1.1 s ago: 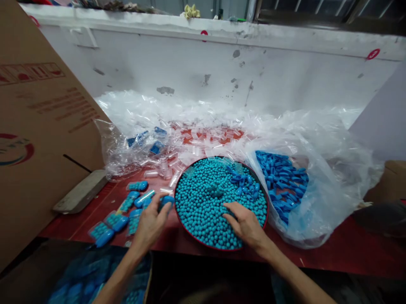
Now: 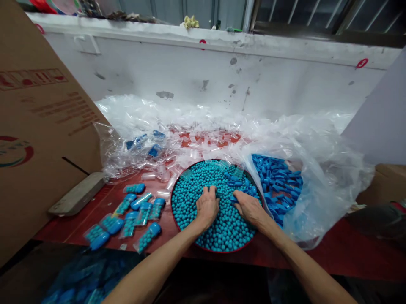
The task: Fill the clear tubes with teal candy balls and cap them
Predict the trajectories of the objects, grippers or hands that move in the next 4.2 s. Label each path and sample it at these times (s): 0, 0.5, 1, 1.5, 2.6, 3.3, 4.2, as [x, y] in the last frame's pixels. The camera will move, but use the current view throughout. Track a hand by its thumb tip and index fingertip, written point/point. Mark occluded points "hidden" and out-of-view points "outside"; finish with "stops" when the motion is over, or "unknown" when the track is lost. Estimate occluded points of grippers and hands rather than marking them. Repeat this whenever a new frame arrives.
clear tube of teal candy: [214, 193] [215, 195] [214, 199] [217, 208] [218, 218] [206, 217] [141, 212]
blue plastic cap: hidden [220, 193] [220, 195] [217, 202] [217, 207] [206, 207] [144, 207]
left hand: [217, 199]/[216, 191] [217, 198]/[215, 194] [217, 199]/[216, 197] [221, 208]/[220, 195] [223, 212]/[223, 203] [211, 206]/[210, 202] [150, 207]/[146, 197]
right hand: [236, 204]/[234, 200] [226, 196]/[222, 192] [224, 197]/[217, 191] [225, 204]/[219, 204] [215, 234]/[215, 202] [206, 237]/[208, 197] [212, 199]/[208, 183]

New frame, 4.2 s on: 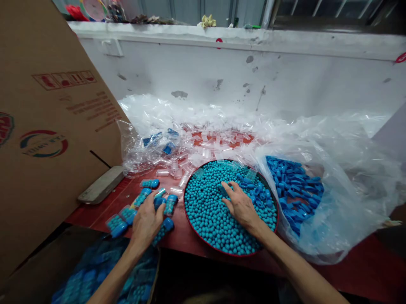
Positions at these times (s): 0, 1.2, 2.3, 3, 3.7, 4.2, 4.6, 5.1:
clear tube of teal candy: [157, 206] [147, 214] stops
clear tube of teal candy: [223, 191] [227, 193] [223, 204] [223, 203] [225, 206] [226, 206] [224, 210] [226, 210]
blue plastic cap: [159, 202] [150, 205] stops
blue plastic cap: hidden [256, 190] [253, 199] [234, 195] [230, 201] [228, 199] [224, 203] [227, 204]
left hand: [164, 202]/[161, 192] [229, 199]/[229, 194] [228, 207]/[229, 201] [228, 208]/[229, 202] [231, 209]/[231, 200] [231, 207]/[229, 193] [229, 207]/[228, 200] [230, 212]/[228, 198]
right hand: [224, 199]/[221, 183] [262, 193]/[253, 188] [258, 199]/[250, 193] [235, 195]/[231, 191] [233, 206]/[226, 195] [233, 202]/[227, 196] [235, 213]/[226, 200] [232, 213]/[227, 198]

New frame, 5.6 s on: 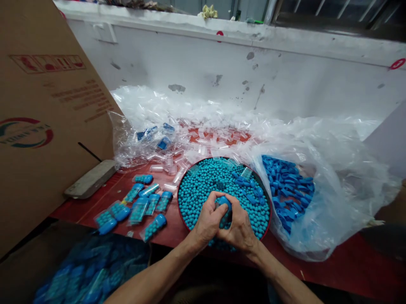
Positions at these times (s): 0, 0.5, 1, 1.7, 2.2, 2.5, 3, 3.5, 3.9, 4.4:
clear tube of teal candy: [223, 213] [171, 195] [155, 189] stops
clear tube of teal candy: [220, 186] [220, 186] [217, 186] [221, 195] stops
blue plastic cap: [222, 202] [173, 187] [153, 186] stops
blue plastic cap: hidden hidden hidden hidden [240, 190] [230, 188] [227, 191] stops
left hand: [228, 205]/[227, 200] [176, 190]/[175, 183] [211, 190]/[212, 179] [225, 201]/[224, 200] [224, 200]/[225, 198] [223, 200]/[224, 197] [224, 199]/[225, 194] [225, 198]/[223, 189] stops
right hand: [217, 223]/[224, 196] [221, 200]/[221, 182] [222, 188]/[218, 181] [243, 195]/[236, 191] [248, 198]/[240, 196] [233, 193]/[230, 187] [234, 192]/[228, 189] [230, 192]/[226, 190] [231, 194]/[225, 193] [228, 194]/[223, 190]

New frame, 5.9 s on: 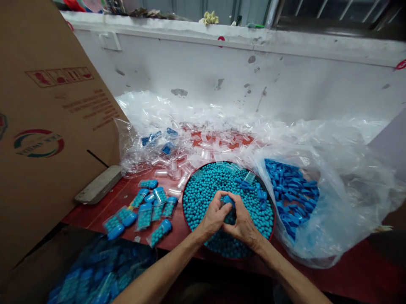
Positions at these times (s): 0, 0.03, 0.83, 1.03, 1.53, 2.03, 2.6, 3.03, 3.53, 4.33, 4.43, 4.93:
clear tube of teal candy: [160, 232] [160, 232] [160, 232] [153, 229] [137, 220] [136, 227] stops
clear tube of teal candy: [145, 216] [145, 216] [145, 216] [143, 220] [120, 221] stops
clear tube of teal candy: [228, 210] [228, 210] [154, 199] [159, 196] [141, 191] [131, 205] stops
capped tube of teal candy: [169, 207] [169, 207] [169, 207] [171, 206] [152, 199] stops
capped tube of teal candy: [127, 216] [127, 216] [127, 216] [127, 216] [99, 225] stops
capped tube of teal candy: [114, 226] [114, 226] [114, 226] [114, 226] [89, 241] hidden hidden hidden hidden hidden hidden hidden
capped tube of teal candy: [140, 198] [140, 198] [140, 198] [140, 198] [120, 198] stops
capped tube of teal candy: [151, 198] [151, 198] [141, 194] [138, 194] [133, 192] [136, 187] stops
capped tube of teal candy: [157, 211] [157, 211] [152, 198] [151, 195] [148, 189] [145, 190] stops
blue plastic cap: [146, 208] [146, 208] [129, 212] [125, 214] [114, 217] stops
blue plastic cap: [227, 200] [226, 200] [151, 196] [159, 192] [136, 190] [126, 200] stops
bunch of clear plastic tubes: hidden hidden hidden hidden hidden [209, 168] [219, 184] [222, 192] [219, 197] [220, 212] [216, 211] [217, 208]
left hand: [233, 205]/[231, 198] [232, 204]/[231, 197] [152, 204]/[150, 195] [168, 209]/[165, 196] [153, 203]/[153, 195] [200, 171]/[197, 165] [211, 179]/[212, 174] [214, 192]/[219, 183] [217, 195]/[217, 191] [216, 221]/[218, 218] [217, 219]/[218, 214] [217, 213]/[217, 208]
right hand: [222, 220]/[227, 195] [221, 220]/[227, 194] [215, 217]/[216, 195] [216, 220]/[215, 199] [240, 190]/[237, 184] [221, 168]/[223, 160] [241, 176]/[241, 171] [235, 190]/[229, 185] [222, 202]/[217, 192] [225, 205]/[222, 194] [223, 206]/[220, 198] [234, 204]/[228, 196]

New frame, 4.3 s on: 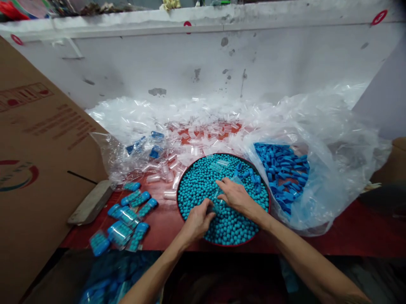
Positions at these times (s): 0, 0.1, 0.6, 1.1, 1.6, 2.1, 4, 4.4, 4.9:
bunch of clear plastic tubes: [216, 205] [213, 205] [211, 203] [210, 207] [227, 199] [222, 192] [216, 198] [219, 202] [219, 204]
left hand: [213, 215]/[215, 211] [213, 213]/[213, 209] [212, 208]/[212, 203] [208, 202]/[207, 199] [221, 200]/[228, 194] [216, 204]/[222, 193] [211, 206]/[216, 191] [216, 212]/[215, 183] [214, 212]/[217, 195]
right hand: [220, 198]/[216, 188] [219, 199]/[215, 191] [228, 195]/[222, 188] [211, 208]/[211, 208] [232, 195]/[224, 187] [223, 188]/[221, 185] [217, 189]/[213, 190] [219, 190]/[214, 194] [221, 163]/[218, 160]

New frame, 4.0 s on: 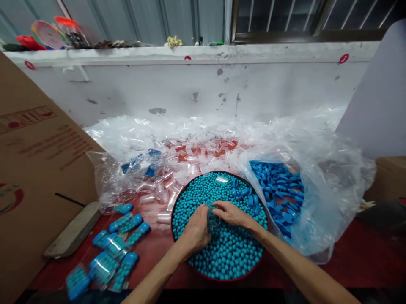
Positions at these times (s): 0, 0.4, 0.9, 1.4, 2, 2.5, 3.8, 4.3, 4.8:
bunch of clear plastic tubes: [213, 220] [216, 225] [216, 227] [215, 223] [217, 222] [201, 226] [205, 215] [213, 214] [214, 213]
left hand: [208, 230]/[213, 213] [214, 238]/[213, 204] [211, 237]/[215, 217] [209, 234]/[213, 208] [214, 235]/[214, 201] [195, 234]/[200, 204] [210, 225]/[196, 201] [220, 217]/[203, 197] unknown
right hand: [214, 210]/[211, 211] [217, 212]/[211, 216] [219, 182]/[216, 178] [215, 208]/[210, 212] [215, 205]/[210, 211] [220, 277]/[213, 268] [219, 176]/[215, 182] [223, 178]/[214, 185] [218, 191]/[214, 188]

